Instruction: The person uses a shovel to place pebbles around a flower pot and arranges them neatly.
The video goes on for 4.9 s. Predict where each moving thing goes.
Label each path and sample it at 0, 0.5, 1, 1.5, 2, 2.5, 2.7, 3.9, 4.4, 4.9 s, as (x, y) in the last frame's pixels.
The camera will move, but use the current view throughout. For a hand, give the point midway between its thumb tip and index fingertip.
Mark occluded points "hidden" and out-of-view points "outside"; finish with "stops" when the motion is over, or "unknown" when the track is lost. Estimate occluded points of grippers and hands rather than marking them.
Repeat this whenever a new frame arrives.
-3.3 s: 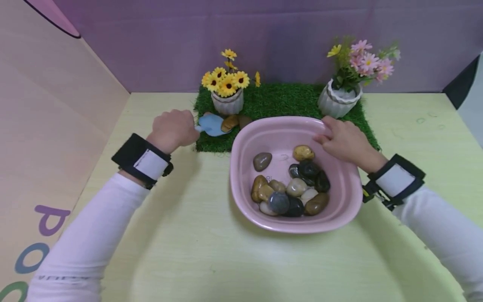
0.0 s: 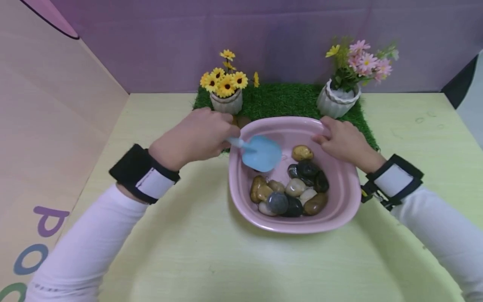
light blue plastic shovel: (257, 152) (255, 158) (254, 167) (255, 168) (252, 172) (257, 175) (258, 175) (269, 162) (276, 162) (277, 159)
oblong brown pebble: (257, 186) (257, 186) (261, 185) (263, 187) (265, 184) (277, 174) (278, 174) (281, 150) (285, 148) (289, 147)
rounded tan pebble: (275, 186) (275, 186) (275, 186) (275, 186) (277, 187) (278, 187) (278, 187) (280, 159) (288, 160) (293, 161)
left hand: (234, 143) (246, 134) (247, 140) (248, 142) (238, 153) (240, 161) (242, 164) (263, 184) (265, 178) (265, 177)

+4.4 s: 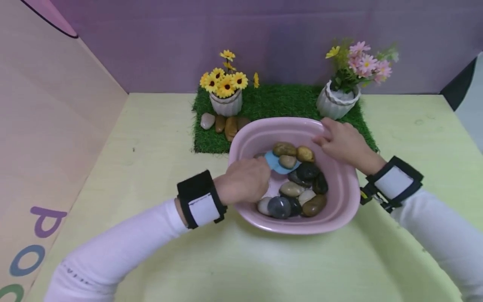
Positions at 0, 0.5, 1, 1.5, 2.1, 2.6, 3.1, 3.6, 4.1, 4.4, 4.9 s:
light blue plastic shovel: (275, 163) (276, 160) (278, 159) (279, 160) (287, 163) (294, 167) (294, 167) (297, 183) (297, 189) stops
oblong brown pebble: (285, 149) (288, 148) (291, 149) (290, 150) (302, 155) (311, 160) (312, 159) (319, 179) (318, 191) (321, 191) (324, 190)
rounded tan pebble: (288, 161) (293, 162) (295, 162) (297, 162) (307, 167) (316, 172) (317, 173) (320, 195) (319, 206) (324, 206) (327, 206)
left hand: (264, 179) (264, 178) (263, 175) (265, 174) (268, 170) (271, 175) (273, 175) (276, 181) (277, 187) stops

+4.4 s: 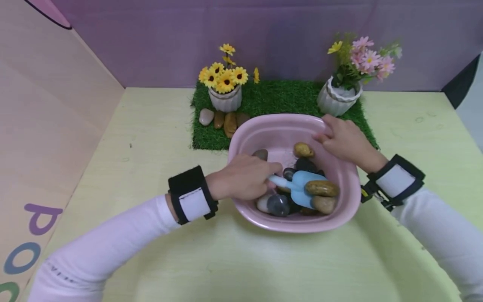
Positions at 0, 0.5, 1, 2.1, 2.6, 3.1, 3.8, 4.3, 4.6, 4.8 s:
light blue plastic shovel: (299, 187) (300, 186) (296, 170) (273, 140) (257, 123) (248, 114) (235, 107) (234, 112) (231, 116) (231, 119)
oblong brown pebble: (321, 189) (325, 188) (320, 168) (297, 134) (279, 113) (268, 103) (251, 95) (248, 102) (246, 107) (245, 110)
rounded tan pebble: (324, 204) (327, 204) (324, 183) (302, 148) (285, 125) (275, 113) (258, 104) (256, 109) (252, 112) (252, 116)
left hand: (279, 184) (279, 184) (272, 171) (252, 141) (238, 130) (231, 125) (220, 117) (220, 122) stops

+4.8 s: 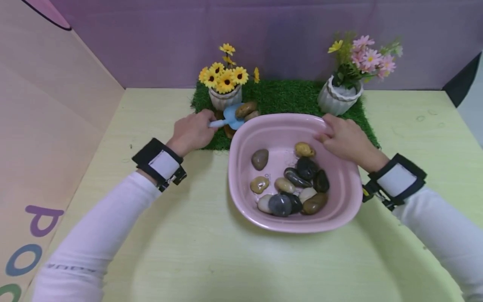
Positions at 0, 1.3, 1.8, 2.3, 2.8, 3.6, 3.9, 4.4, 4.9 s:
light blue plastic shovel: (231, 119) (235, 119) (237, 118) (241, 117) (241, 116) (264, 95) (285, 120) (275, 165) (278, 173)
oblong brown pebble: (245, 110) (249, 113) (253, 112) (265, 112) stops
left hand: (218, 125) (216, 129) (220, 128) (223, 131) (222, 125) (235, 105) (255, 118) (247, 157) (253, 167)

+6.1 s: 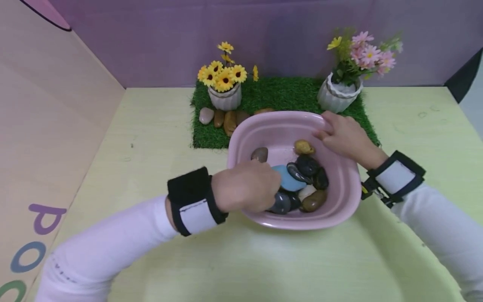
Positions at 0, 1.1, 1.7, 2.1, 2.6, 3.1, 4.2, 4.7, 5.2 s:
light blue plastic shovel: (285, 178) (289, 165) (292, 164) (292, 163) (293, 163) (294, 164) (296, 160) (295, 173) (295, 173)
oblong dark gray striped pebble: (297, 173) (298, 164) (300, 164) (300, 164) (300, 164) (303, 165) (306, 162) (301, 175) (300, 174)
large black pebble: (307, 165) (311, 162) (312, 160) (313, 160) (314, 160) (317, 161) (324, 161) (319, 179) (318, 179)
left hand: (270, 197) (266, 171) (269, 165) (266, 162) (264, 167) (265, 166) (269, 163) (269, 169) (268, 171)

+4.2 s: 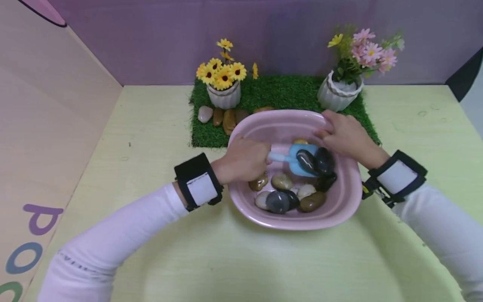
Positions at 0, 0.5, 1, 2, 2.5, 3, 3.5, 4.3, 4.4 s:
light blue plastic shovel: (297, 159) (295, 172) (295, 172) (300, 168) (299, 163) (301, 157) (298, 147) (277, 119) (274, 115)
oblong dark gray striped pebble: (306, 161) (301, 174) (300, 174) (307, 169) (308, 163) (311, 156) (307, 147) (286, 116) (284, 113)
large black pebble: (324, 160) (319, 178) (318, 178) (328, 171) (328, 163) (332, 156) (330, 147) (306, 111) (303, 108)
left hand: (269, 162) (269, 169) (268, 170) (276, 168) (274, 165) (276, 159) (270, 151) (253, 127) (252, 123)

